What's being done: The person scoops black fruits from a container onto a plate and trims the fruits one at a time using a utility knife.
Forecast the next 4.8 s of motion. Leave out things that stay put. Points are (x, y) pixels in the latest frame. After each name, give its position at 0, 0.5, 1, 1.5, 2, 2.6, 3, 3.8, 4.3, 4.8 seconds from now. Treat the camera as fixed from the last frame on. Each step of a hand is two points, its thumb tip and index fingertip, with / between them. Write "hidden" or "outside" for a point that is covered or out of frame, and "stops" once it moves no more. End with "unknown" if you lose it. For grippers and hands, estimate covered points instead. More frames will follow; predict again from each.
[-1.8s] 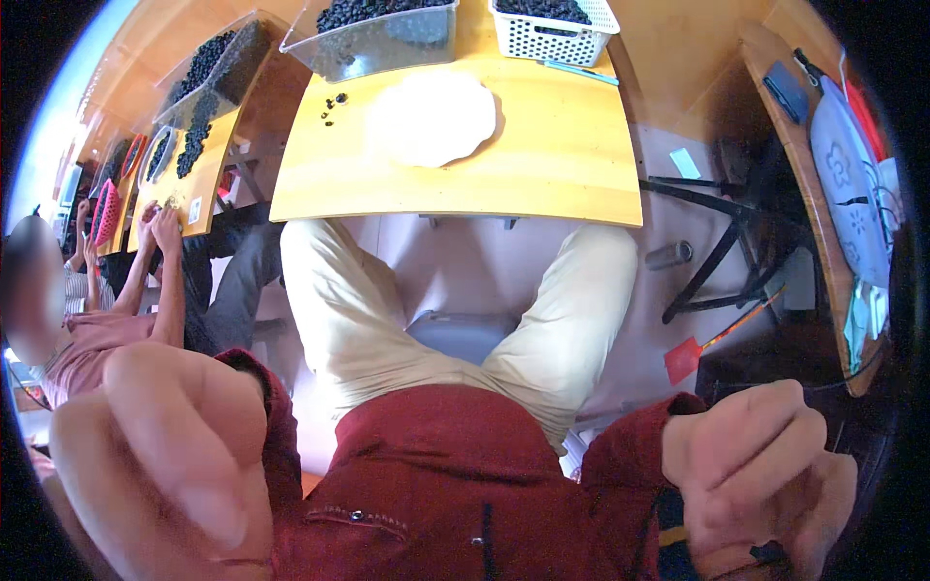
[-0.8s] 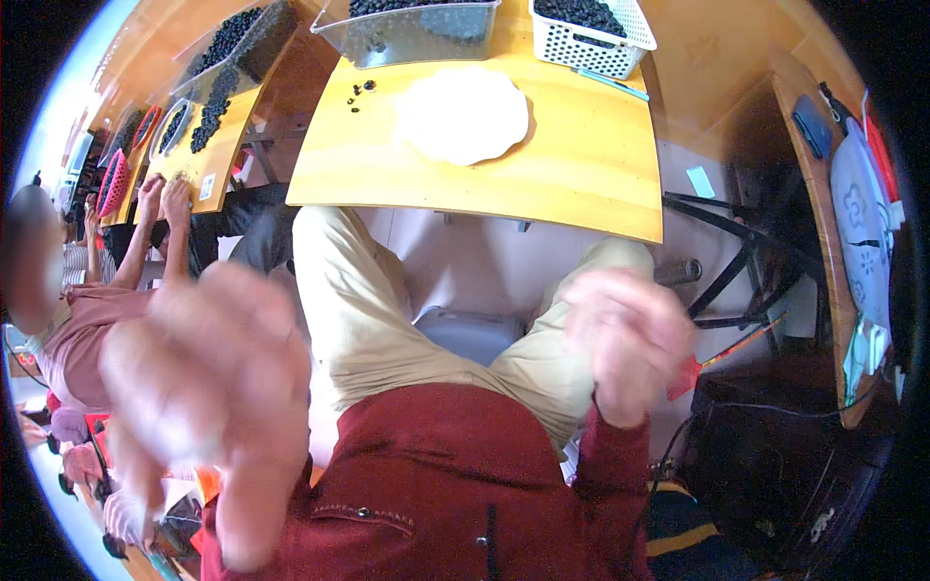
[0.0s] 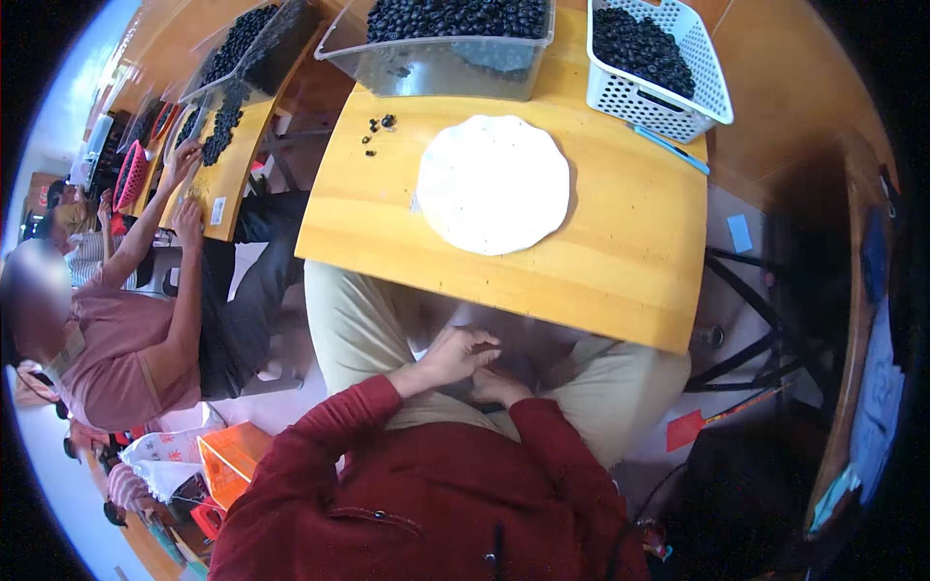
white scalloped plate: (493, 184) (493, 184) (493, 184) (493, 184) (493, 184) (493, 184) (493, 184) (495, 179) (581, 29) outside
left hand: (492, 355)/(495, 342) (484, 343)/(486, 325) (486, 326)/(488, 306) (489, 331)/(488, 323) (473, 334)/(476, 327) (467, 309)/(465, 298) (459, 249)/(455, 230) (470, 254)/(461, 241) (442, 118)/(419, 83) (441, 69)/(427, 43)
right hand: (467, 394)/(467, 370) (494, 378)/(490, 354) (488, 357)/(480, 334) (484, 353)/(485, 337) (482, 352)/(489, 338) (478, 351)/(478, 334) (508, 305)/(509, 286) (541, 200)/(543, 196) (655, 75)/(654, 63) outside

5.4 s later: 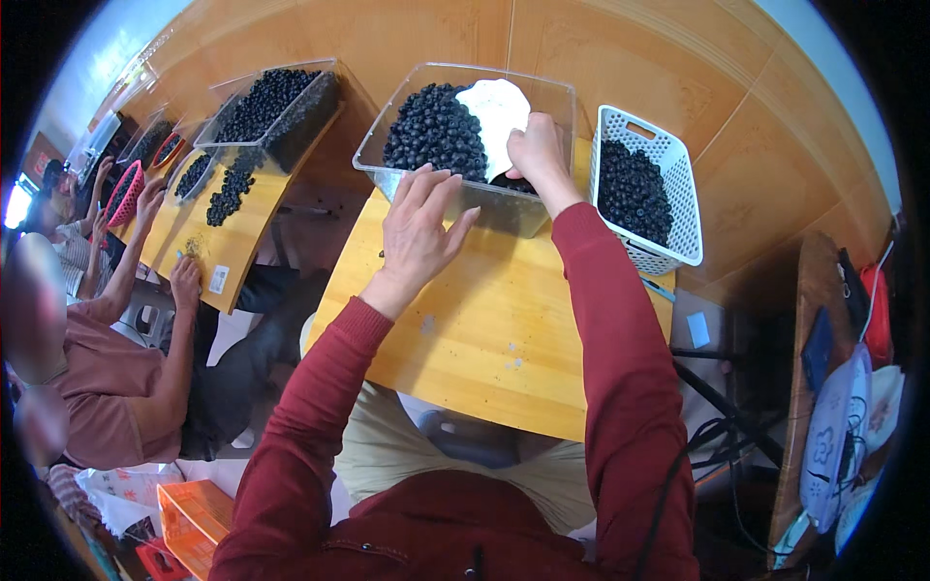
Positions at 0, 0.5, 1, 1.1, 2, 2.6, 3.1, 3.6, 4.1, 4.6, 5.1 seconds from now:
white scalloped plate: (496, 125) (493, 130) (496, 128) (502, 127) (524, 119) (518, 114) (547, 159) (557, 342) (536, 339) (530, 330) (542, 334)
small heap of black fruits: hidden hidden (469, 136) (475, 133) (508, 117) (522, 113) (554, 162) (577, 365) (561, 363) (564, 358) (612, 351)
left hand: (471, 209)/(458, 180) (469, 211)/(456, 181) (468, 210)/(455, 180) (470, 210)/(458, 181) (472, 212)/(454, 178) (470, 212)/(452, 177) (456, 204)/(444, 177) (459, 304)/(482, 294) (471, 330)/(479, 321) (473, 318)/(478, 311) (484, 328)/(482, 310)
right hand: (519, 133)/(520, 137) (515, 140)/(513, 138) (521, 129)/(517, 128) (529, 131)/(523, 128) (565, 136)/(556, 134) (560, 132)/(550, 132) (606, 187)/(588, 184) (611, 357)/(593, 357) (577, 357)/(568, 351) (633, 321)/(632, 318) (644, 292)/(650, 281)

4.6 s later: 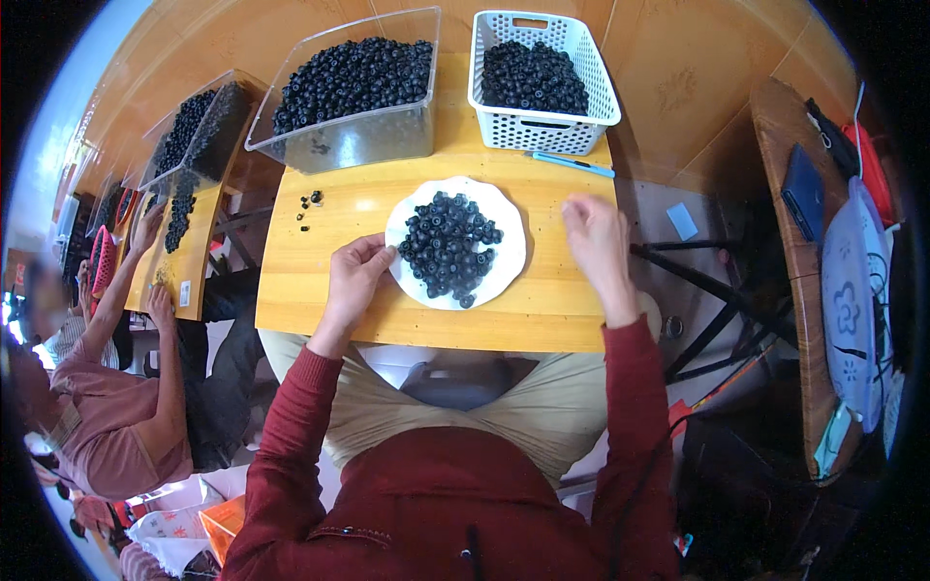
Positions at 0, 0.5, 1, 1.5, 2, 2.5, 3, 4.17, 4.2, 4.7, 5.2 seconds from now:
blue utility knife: (573, 164) (565, 165) (564, 187) (560, 188) (560, 188) (560, 189) (560, 190) (579, 198) (583, 199) (557, 212) (488, 232)
small heap of black fruits: (449, 247) (456, 228) stops
small black fruit: hidden hidden hidden hidden hidden hidden hidden (470, 240) (470, 240) (462, 228) (457, 254)
left hand: (395, 247)/(403, 239) (402, 252)/(395, 235) (447, 263)/(441, 244) (457, 256)/(453, 247) (487, 259)/(493, 245) (484, 263)/(489, 255) (489, 260)/(497, 247) (465, 246)/(468, 234) (465, 244)/(468, 233) (449, 229)/(459, 219) (441, 251)/(451, 241)
right hand: (570, 208)/(572, 206) (582, 178)/(588, 166) (584, 204)/(589, 199) (583, 207)/(587, 203) (579, 207)/(585, 203) (579, 207)/(585, 204) (580, 207)/(585, 203) (595, 215)/(599, 205) (599, 217)/(604, 207) (560, 252)/(562, 227) (464, 253)/(464, 246)

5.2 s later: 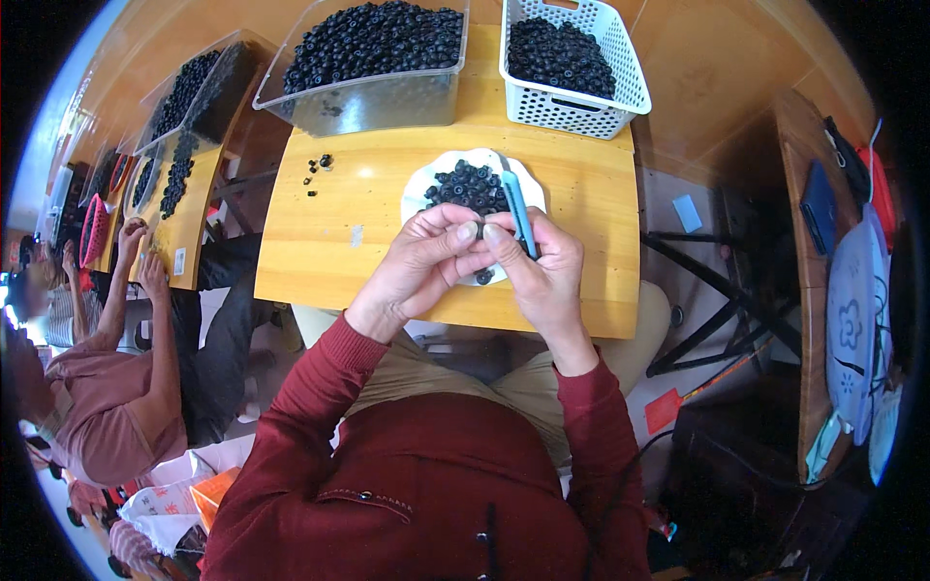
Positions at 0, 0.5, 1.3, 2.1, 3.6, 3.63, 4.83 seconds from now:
blue utility knife: (517, 209) (506, 200) (452, 239) (483, 215) (603, 272) stops
small black fruit: (480, 229) (467, 234) (421, 215) (410, 229) hidden hidden hidden
left hand: (463, 226)/(473, 216) (451, 230)/(461, 222) (401, 218)/(412, 205) (395, 225)/(406, 215) (554, 107)/(548, 93) (547, 124)/(543, 110) (514, 217)/(522, 207)
right hand: (489, 230)/(487, 222) (477, 229)/(474, 228) (460, 258)/(467, 231) (490, 239)/(498, 215) (581, 275)/(578, 276) (584, 278)/(581, 278) (583, 284)/(580, 283)

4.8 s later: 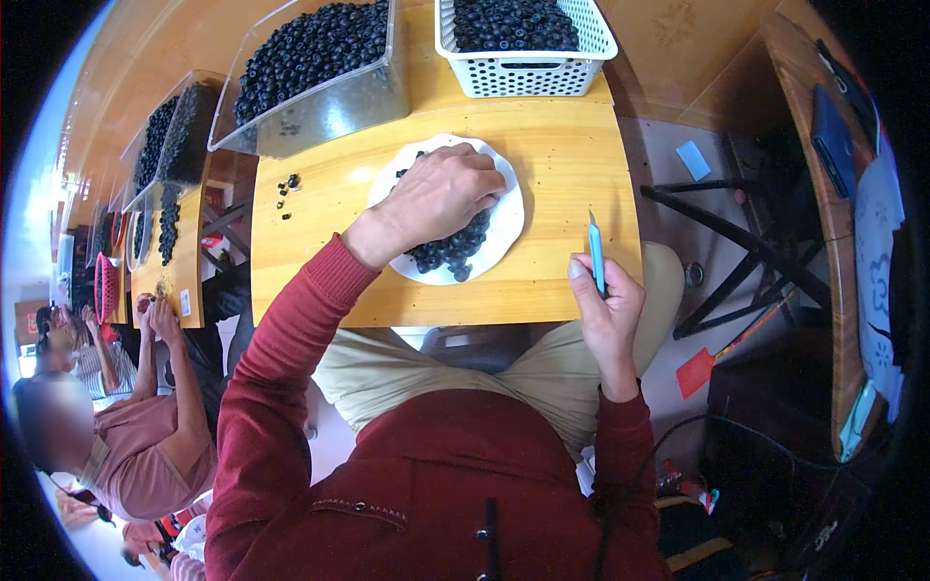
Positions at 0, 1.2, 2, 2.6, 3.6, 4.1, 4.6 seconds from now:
blue utility knife: (596, 253) (572, 245) (503, 224) (480, 267) (498, 265) (568, 234) (597, 229)
small black fruit: hidden (453, 218) (459, 263) (444, 238) (465, 265) (504, 270) hidden
left hand: (489, 201)/(496, 189) (438, 219)/(444, 203) (436, 264)/(451, 246) (422, 244)/(433, 226) (447, 263)/(459, 252) (486, 265)/(491, 256) (500, 78)/(494, 68)
right hand: (575, 264)/(573, 261) (547, 258)/(548, 254) (479, 256)/(472, 254) (487, 284)/(494, 254) (488, 288)/(497, 252) (556, 245)/(548, 260) (580, 245)/(574, 248)

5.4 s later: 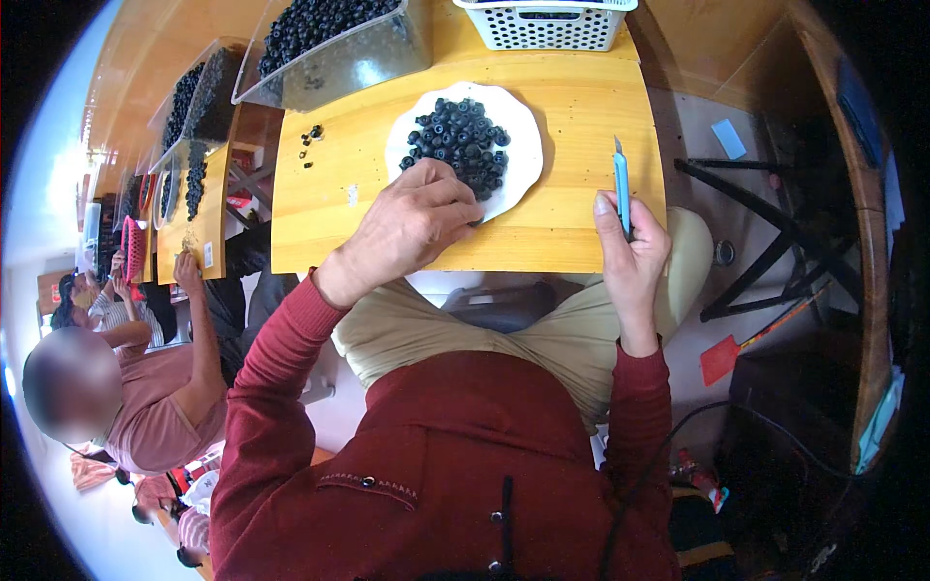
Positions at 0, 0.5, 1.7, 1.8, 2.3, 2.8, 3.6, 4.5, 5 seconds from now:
blue utility knife: (622, 187) (622, 190) (597, 201) (578, 212) (510, 239) (513, 234) (519, 213) (590, 187) (599, 188)
small black fruit: hidden (474, 199) (463, 198) (464, 198) (470, 207) (473, 205) (492, 231) (526, 179) hidden
left hand: (466, 235)/(477, 214) (468, 217)/(469, 198) (439, 203)/(447, 188) (438, 204)/(446, 190) (446, 209)/(454, 194) (446, 207)/(456, 196) (474, 228)/(482, 214) (513, 180)/(513, 170) (514, 55)/(508, 40)
right hand: (601, 199)/(598, 201) (601, 200)/(598, 200) (581, 208)/(583, 208) (570, 222)/(571, 212) (516, 256)/(526, 231) (517, 250)/(527, 223) (504, 234)/(499, 219) (572, 200)/(569, 210) (580, 202)/(576, 205)

